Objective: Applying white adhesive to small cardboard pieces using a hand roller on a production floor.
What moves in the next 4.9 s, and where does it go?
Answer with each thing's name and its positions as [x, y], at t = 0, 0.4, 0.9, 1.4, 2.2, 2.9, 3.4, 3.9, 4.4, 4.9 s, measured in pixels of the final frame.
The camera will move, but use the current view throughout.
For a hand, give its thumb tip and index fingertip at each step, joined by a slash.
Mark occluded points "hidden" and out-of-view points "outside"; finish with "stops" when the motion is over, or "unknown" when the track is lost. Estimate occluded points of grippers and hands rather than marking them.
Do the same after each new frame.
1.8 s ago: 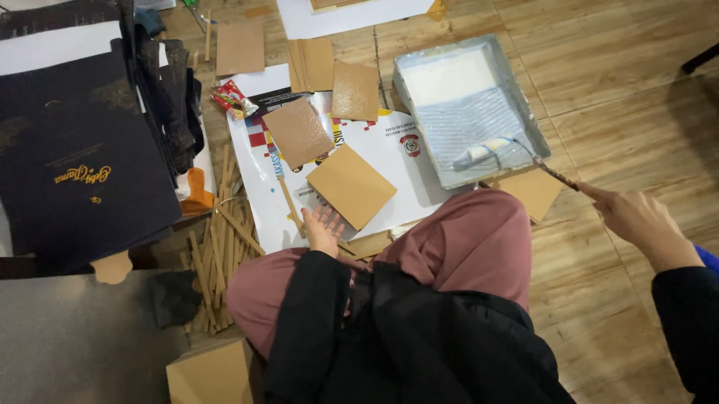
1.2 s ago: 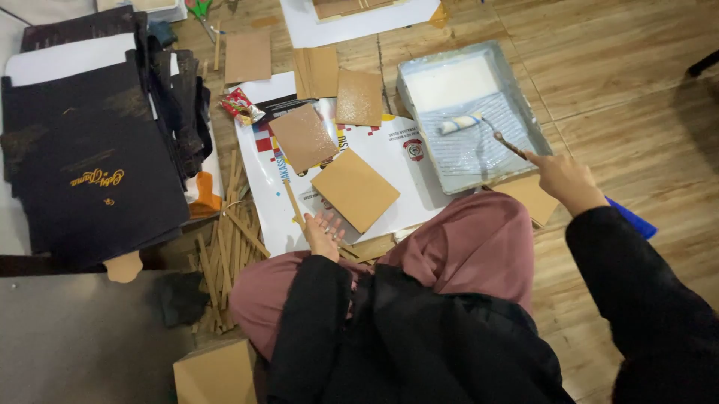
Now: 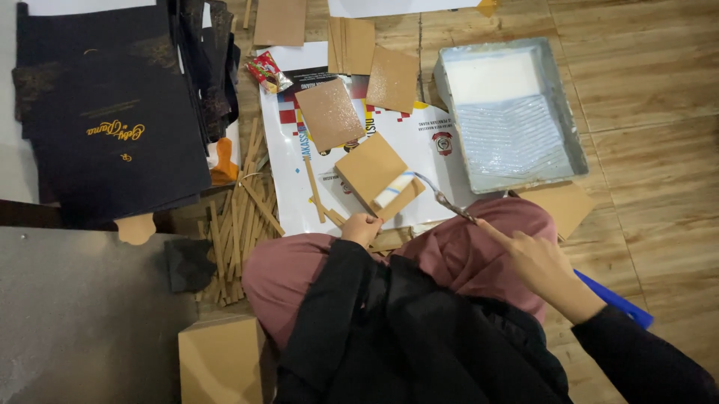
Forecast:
paint roller with blue handle: [474, 221] [440, 184] [492, 234] [446, 180] [449, 214] [488, 253] [489, 255] [447, 192] [512, 225] [559, 181]
left hand: [380, 223]/[379, 230] [380, 222]/[380, 232] [383, 223]/[382, 230] [383, 223]/[381, 231] [300, 182]/[297, 179] [296, 179]/[295, 179] [298, 180]/[300, 179] [305, 186]/[308, 183] [320, 188]/[323, 185] [357, 204]/[357, 198]
right hand: [512, 251]/[504, 250] [471, 208]/[442, 182] [524, 268]/[497, 235] [478, 206]/[450, 177] [486, 240]/[452, 211] [520, 282]/[488, 249] [526, 297]/[491, 251] [472, 221]/[453, 188] [548, 253]/[518, 219] [579, 210]/[585, 186]

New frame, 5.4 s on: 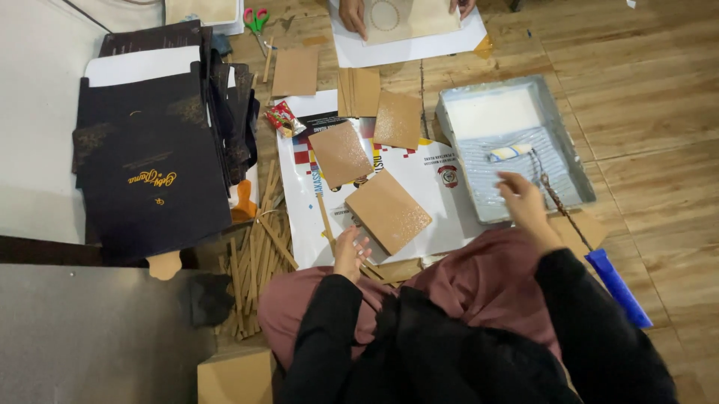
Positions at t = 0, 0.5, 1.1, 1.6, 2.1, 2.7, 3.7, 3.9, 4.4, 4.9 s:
paint roller with blue handle: [565, 213] [565, 213] [565, 213] [565, 213] [565, 213] [565, 213] [565, 213] [565, 213] [565, 213] [574, 201]
glue-coated cardboard piece: [398, 120] [394, 115] [411, 83] stops
glue-coated cardboard piece: [340, 155] [340, 155] [340, 155] [340, 155] [335, 157] [329, 158] [355, 158] [367, 171] [381, 181] [366, 171]
left hand: [354, 227]/[352, 227] [331, 215]/[337, 217] [324, 205]/[331, 205] [316, 205]/[326, 205] [302, 189]/[316, 192] [299, 190]/[317, 192] [304, 181]/[315, 173] [327, 191]/[329, 188] [338, 205]/[339, 202] [335, 205]/[335, 201]
right hand: [501, 186]/[499, 173] [407, 153]/[401, 153] [395, 126]/[393, 124] [370, 155]/[372, 156] [364, 161]/[367, 162] [353, 132]/[344, 122] [402, 152]/[401, 146] [419, 177]/[416, 168] [515, 183]/[518, 175] [591, 232]/[598, 233]

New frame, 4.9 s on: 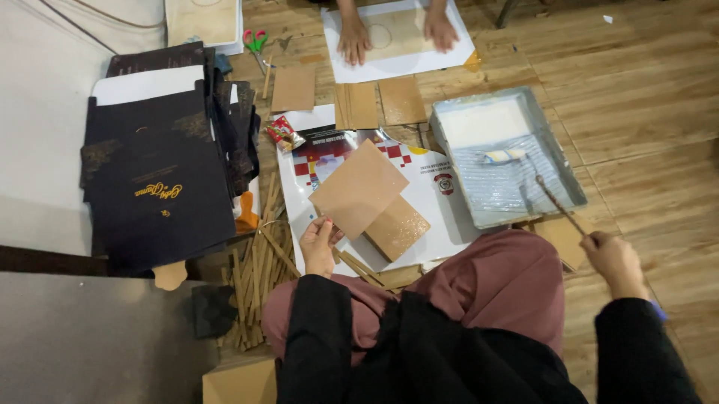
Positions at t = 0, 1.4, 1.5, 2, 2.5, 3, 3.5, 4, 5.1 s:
paint roller with blue handle: [565, 211] [559, 183] [547, 180] [516, 173] [540, 209] [502, 209] [533, 227] [572, 229] [561, 231]
glue-coated cardboard piece: [358, 189] [373, 200] [376, 204] [374, 199] [362, 190] [363, 188] [346, 181] [326, 182] [295, 157]
left hand: [328, 224]/[328, 219] [335, 224]/[336, 219] [336, 225]/[337, 220] [336, 225]/[336, 220] [327, 221]/[325, 218] [328, 222]/[328, 219] [318, 220]/[318, 216] [311, 216]/[310, 213] [295, 185]/[295, 185]
right hand: [584, 241]/[592, 242] [609, 197]/[616, 196] [596, 196]/[602, 192] [542, 187]/[549, 185] [581, 230]/[592, 229] [529, 226]/[533, 223] [569, 255]/[577, 253] [597, 262]/[591, 269] [544, 236]/[548, 222]

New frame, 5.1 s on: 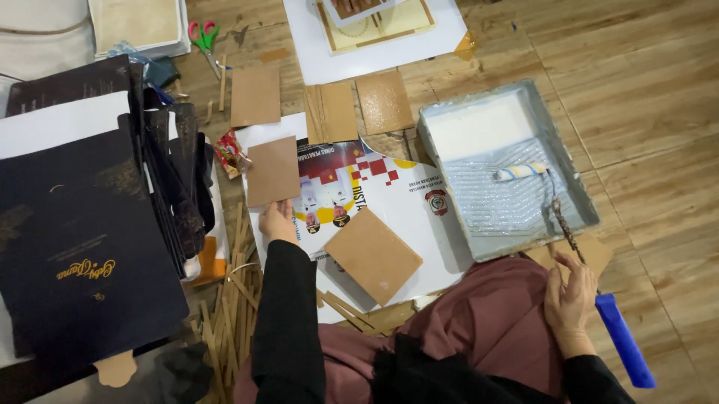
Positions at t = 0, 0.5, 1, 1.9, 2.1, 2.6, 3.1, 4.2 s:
glue-coated cardboard piece: [272, 171] [285, 171] [294, 179] stops
glue-coated cardboard piece: [373, 255] [373, 255] [373, 255] [374, 264] [373, 262] [372, 261] [376, 265] [383, 185]
left hand: [274, 202]/[274, 201] [294, 202]/[293, 198] [291, 218]/[289, 215] [343, 289]/[353, 282] [345, 289]/[356, 284] [350, 291]/[359, 285] [348, 288]/[352, 283] [322, 284]/[333, 272]
right hand: [555, 272]/[561, 256] [550, 270]/[556, 253] [550, 268]/[554, 258] [425, 271]/[420, 263] [424, 266]/[421, 260] [418, 266]/[419, 261] [422, 281]/[421, 275] [416, 206]/[417, 203]

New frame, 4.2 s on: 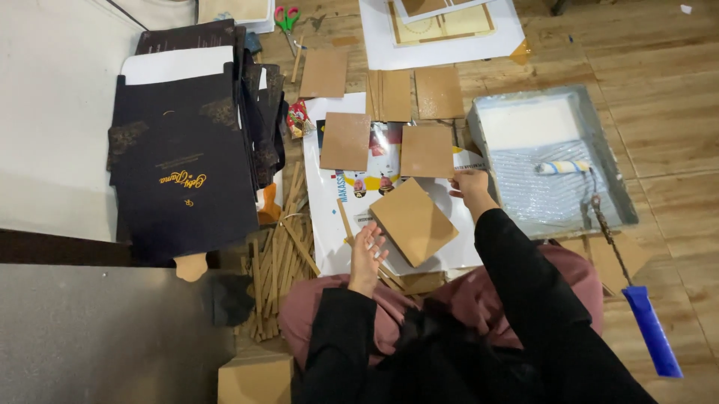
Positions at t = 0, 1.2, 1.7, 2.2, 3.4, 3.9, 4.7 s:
stack of cardboard pieces: [413, 221] [413, 221] [416, 225] [413, 223] [388, 224] stops
plain cardboard piece: [413, 220] [413, 220] [417, 224] [415, 222] [390, 224] stops
left hand: [365, 229]/[374, 223] [371, 227]/[376, 225] [376, 236]/[376, 235] [390, 240]/[380, 241] [393, 241]/[373, 246] [389, 242]/[366, 235] [392, 242]/[368, 236]
right hand: [455, 176]/[456, 174] [468, 243]/[470, 234] [463, 237]/[457, 241] [456, 238]/[453, 239] [430, 234]/[429, 232] [430, 238]/[434, 225] [424, 236]/[433, 227]

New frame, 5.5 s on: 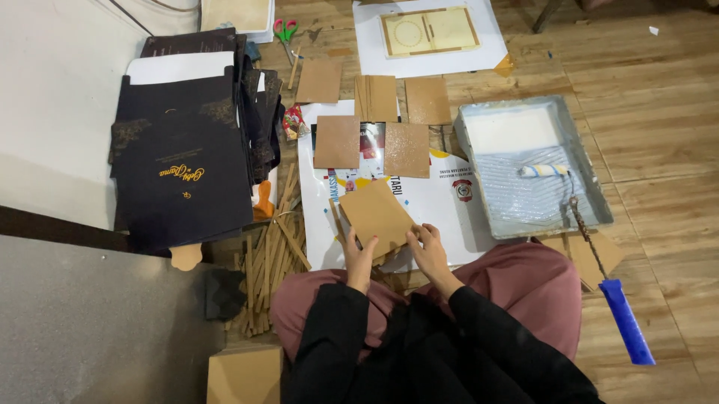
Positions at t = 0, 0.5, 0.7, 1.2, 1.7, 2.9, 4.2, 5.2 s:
paint roller with blue handle: [585, 233] [585, 233] [585, 233] [585, 233] [585, 233] [585, 233] [539, 225] [434, 237]
plain cardboard piece: [379, 218] [377, 219] [376, 221] [376, 213] [369, 202] [368, 209] [371, 212] [373, 215]
left hand: [376, 235]/[352, 228] [362, 242]/[354, 230] [362, 245]/[355, 234] [364, 241]/[355, 230] [361, 227]/[352, 221] [359, 240]/[352, 229] [364, 243]/[358, 236] [368, 248]/[359, 240]
right hand: [407, 233]/[415, 228] [415, 232]/[416, 228] [417, 230]/[415, 229] [415, 217]/[413, 221] [411, 209]/[411, 215] [409, 209]/[399, 196] [542, 253]/[542, 244] [460, 257]/[441, 236]

